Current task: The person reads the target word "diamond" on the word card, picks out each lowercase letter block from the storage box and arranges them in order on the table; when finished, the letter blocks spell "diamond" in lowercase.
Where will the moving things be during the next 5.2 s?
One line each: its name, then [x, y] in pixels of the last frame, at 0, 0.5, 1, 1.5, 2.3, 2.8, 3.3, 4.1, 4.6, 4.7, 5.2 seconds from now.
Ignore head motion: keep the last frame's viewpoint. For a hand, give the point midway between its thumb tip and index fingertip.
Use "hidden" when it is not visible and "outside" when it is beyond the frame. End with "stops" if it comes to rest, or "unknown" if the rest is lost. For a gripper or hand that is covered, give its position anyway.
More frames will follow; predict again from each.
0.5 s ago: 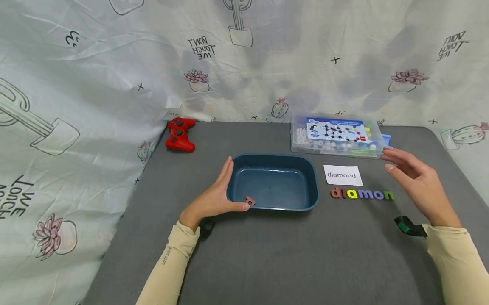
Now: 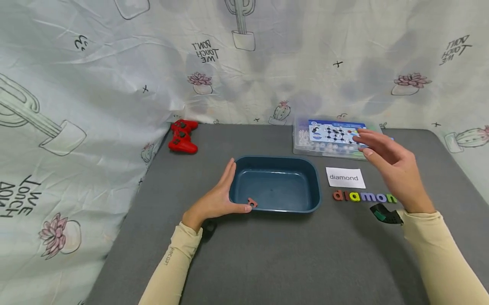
reddish-brown letter d block: [252, 202] [252, 202] [252, 202] [252, 202] [252, 203] [250, 199] [257, 181] [290, 173] [310, 173] [314, 172] [341, 175]
right hand: [361, 143] [316, 132] [269, 146] [249, 178] [249, 206] [248, 202] [254, 185] [286, 174] [308, 174] [312, 174] [338, 177]

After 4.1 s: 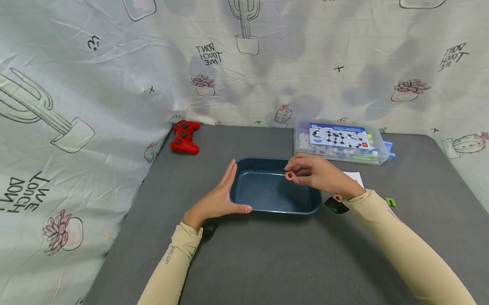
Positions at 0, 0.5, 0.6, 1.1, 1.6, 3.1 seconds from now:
reddish-brown letter d block: [290, 175] [311, 175] [315, 175] [340, 179] [362, 183] [403, 198]
right hand: [287, 176] [308, 176] [312, 177] [338, 180] [359, 184] [400, 201]

